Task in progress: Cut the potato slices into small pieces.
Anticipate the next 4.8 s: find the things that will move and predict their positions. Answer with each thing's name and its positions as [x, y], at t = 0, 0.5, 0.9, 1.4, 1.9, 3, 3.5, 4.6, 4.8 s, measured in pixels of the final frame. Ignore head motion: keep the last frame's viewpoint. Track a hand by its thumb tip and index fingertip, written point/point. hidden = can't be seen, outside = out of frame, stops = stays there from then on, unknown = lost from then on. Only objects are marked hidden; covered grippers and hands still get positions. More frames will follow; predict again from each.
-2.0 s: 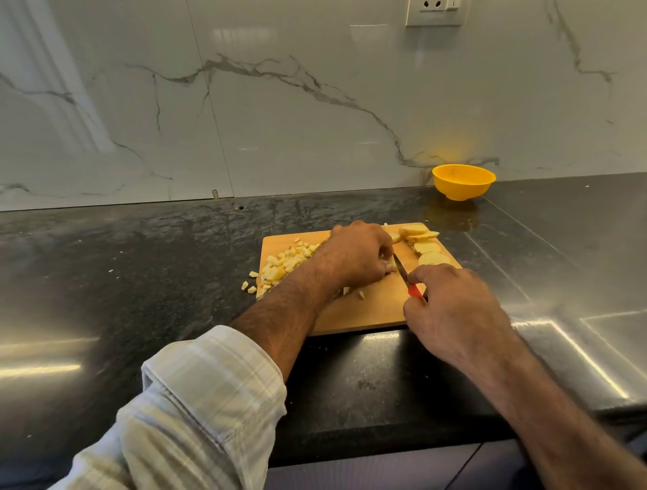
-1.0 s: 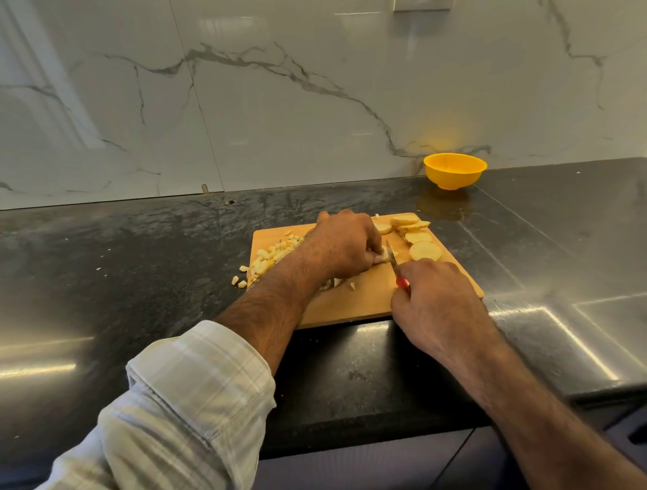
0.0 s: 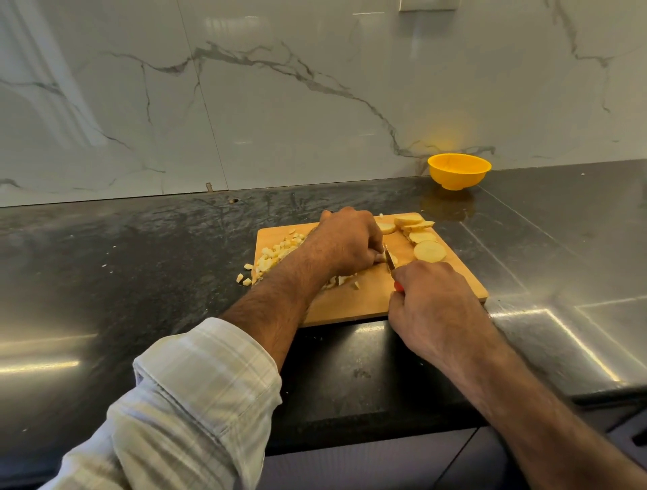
small knife with red handle: [393, 273] [386, 261] [385, 273] [388, 280] [381, 271] [414, 258] [420, 264] [414, 275] [411, 275]
left hand: [381, 251]/[381, 249] [380, 254]/[379, 252] [372, 255]/[374, 252] [369, 253]/[373, 251] [365, 252]/[369, 253] [402, 258]/[393, 253] [405, 254]/[398, 243] [388, 265]/[381, 246] [378, 253]/[374, 248]
right hand: [386, 292]/[390, 283] [381, 288]/[383, 271] [378, 291]/[379, 274] [384, 297]/[382, 278] [375, 291]/[377, 267] [412, 269]/[410, 248] [417, 274]/[417, 255] [412, 280]/[413, 257] [414, 280]/[410, 264]

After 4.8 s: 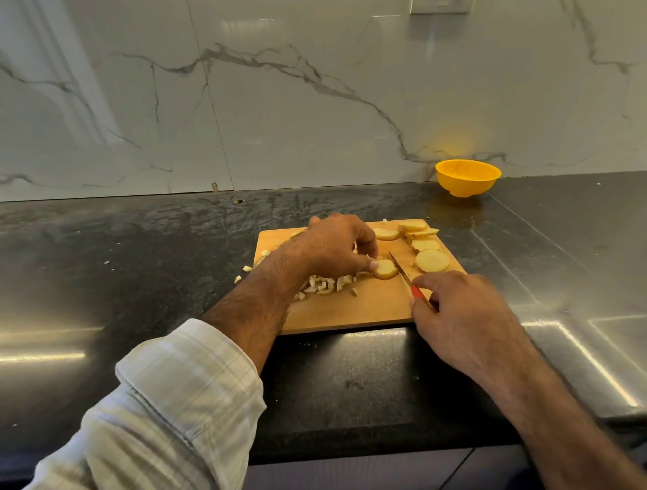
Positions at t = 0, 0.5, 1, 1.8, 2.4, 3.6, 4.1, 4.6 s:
small knife with red handle: [411, 284] [410, 283] [405, 286] [392, 277] [399, 281] [387, 285] [388, 288] [388, 275]
left hand: [378, 259]/[375, 255] [383, 259]/[382, 254] [388, 272]/[386, 258] [386, 268]/[384, 265] [382, 271]/[378, 266] [365, 271]/[367, 269] [365, 270]/[366, 269] [363, 268]/[364, 265]
right hand: [413, 289]/[410, 272] [411, 290]/[412, 281] [406, 291]/[404, 285] [390, 308]/[387, 292] [396, 291]/[392, 277] [385, 301]/[382, 282] [385, 301]/[381, 282] [386, 284]/[386, 271]

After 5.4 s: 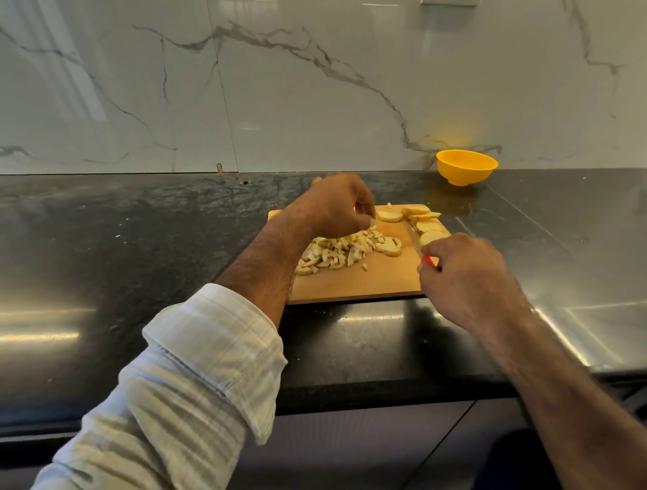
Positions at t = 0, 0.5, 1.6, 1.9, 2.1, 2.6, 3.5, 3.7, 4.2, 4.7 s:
small knife with red handle: [423, 252] [382, 244] [407, 210] [418, 216] [420, 218] [418, 222] [422, 223] [420, 225] [418, 230] [417, 232]
round potato slice: [388, 245] [369, 247] hidden hidden hidden hidden hidden hidden hidden hidden
thick potato slice: [390, 215] [390, 215] [390, 215] [390, 215] [390, 215] [390, 215] [390, 217] [390, 216] [388, 227] [377, 219]
left hand: [370, 219]/[370, 220] [353, 199]/[345, 202] [354, 196]/[346, 201] [387, 210]/[383, 204] [386, 223]/[387, 220] [363, 211]/[363, 213] [385, 221]/[387, 215] [383, 225]/[384, 218] [389, 228]/[390, 208] [385, 225]/[382, 211]
right hand: [422, 259]/[420, 246] [384, 249]/[384, 233] [411, 214]/[408, 203] [419, 218]/[418, 206] [424, 221]/[420, 213] [422, 226]/[421, 219] [425, 231]/[425, 222] [421, 234]/[423, 226] [418, 237]/[421, 227] [416, 238]/[421, 231]

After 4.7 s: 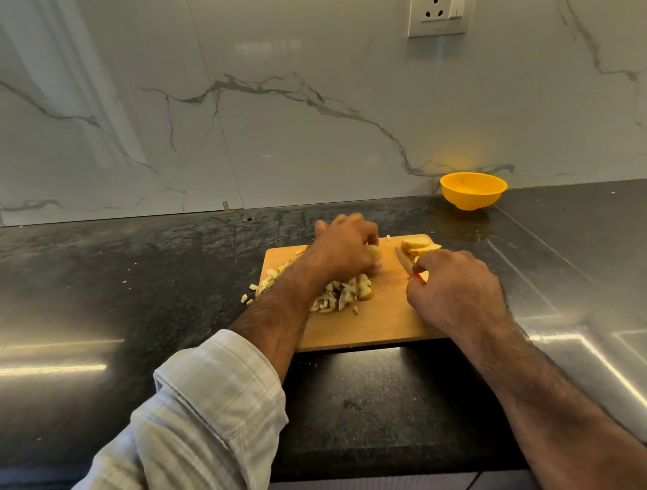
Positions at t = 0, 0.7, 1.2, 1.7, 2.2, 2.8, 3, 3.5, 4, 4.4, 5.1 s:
small knife with red handle: [411, 270] [410, 270] [410, 279] [402, 278] [398, 281] [402, 293] [403, 286] [389, 283] [390, 286] [382, 282] [384, 287]
thick potato slice: [373, 255] [381, 259] [380, 260] [389, 270] [384, 270] stops
left hand: [381, 262]/[377, 247] [377, 249]/[384, 233] [374, 248]/[382, 238] [388, 267]/[382, 261] [385, 271]/[388, 264] [381, 270]/[384, 264] [379, 269]/[383, 264] [377, 271]/[382, 266] [370, 269]/[374, 263] stops
right hand: [410, 278]/[417, 268] [405, 281]/[415, 270] [402, 293]/[410, 277] [402, 288]/[403, 270] [397, 302]/[396, 278] [406, 311]/[397, 290] [405, 304]/[398, 274] [386, 296]/[387, 282] [393, 304]/[388, 279] [376, 297]/[383, 282] [383, 302]/[383, 278]

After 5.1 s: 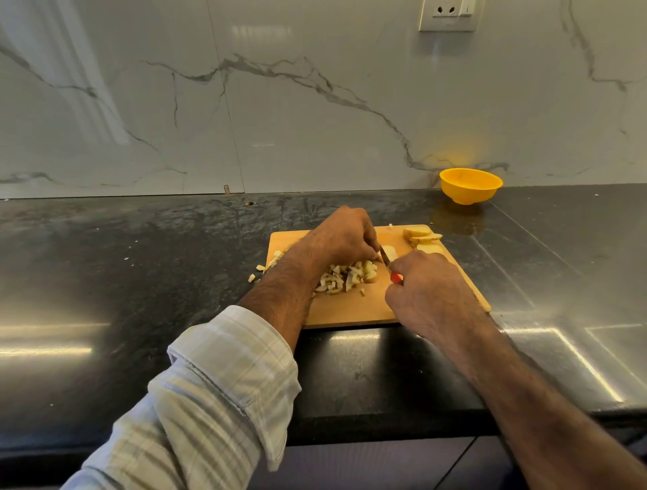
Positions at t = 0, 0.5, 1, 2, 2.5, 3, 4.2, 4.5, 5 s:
small knife with red handle: [391, 270] [381, 263] [420, 280] [405, 271] [398, 267] [392, 263] [393, 280] [395, 262] [387, 274]
left hand: [373, 253]/[376, 250] [371, 255]/[375, 254] [404, 251]/[388, 238] [385, 251]/[391, 244] [385, 251]/[390, 246] [378, 252]/[382, 249] [378, 252]/[379, 250] [370, 249]/[372, 247] [374, 252]/[371, 252]
right hand: [391, 283]/[390, 262] [375, 276]/[382, 261] [417, 297]/[414, 271] [403, 290]/[401, 271] [394, 291]/[399, 276] [387, 279]/[391, 267] [392, 301]/[392, 279] [392, 278]/[393, 258] [386, 295]/[386, 274]

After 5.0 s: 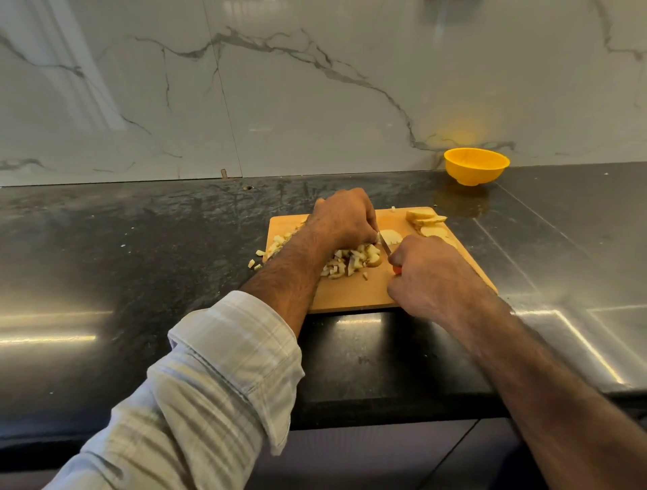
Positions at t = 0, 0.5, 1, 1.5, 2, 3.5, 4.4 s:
small knife with red handle: [390, 258] [389, 243] [392, 260] [398, 251] [401, 241] [408, 219] [479, 231]
thick potato slice: [390, 238] [382, 237] [389, 238] [373, 235] hidden hidden hidden
left hand: [376, 235]/[373, 235] [370, 231]/[369, 232] [373, 230]/[373, 232] [354, 212]/[350, 216] [344, 186]/[338, 195] [349, 186]/[341, 196] [424, 238]/[416, 227]
right hand: [389, 278]/[389, 258] [387, 258]/[387, 238] [393, 276]/[389, 256] [401, 259]/[398, 240] [407, 247]/[402, 230] [418, 218]/[417, 217] [494, 232]/[492, 229]

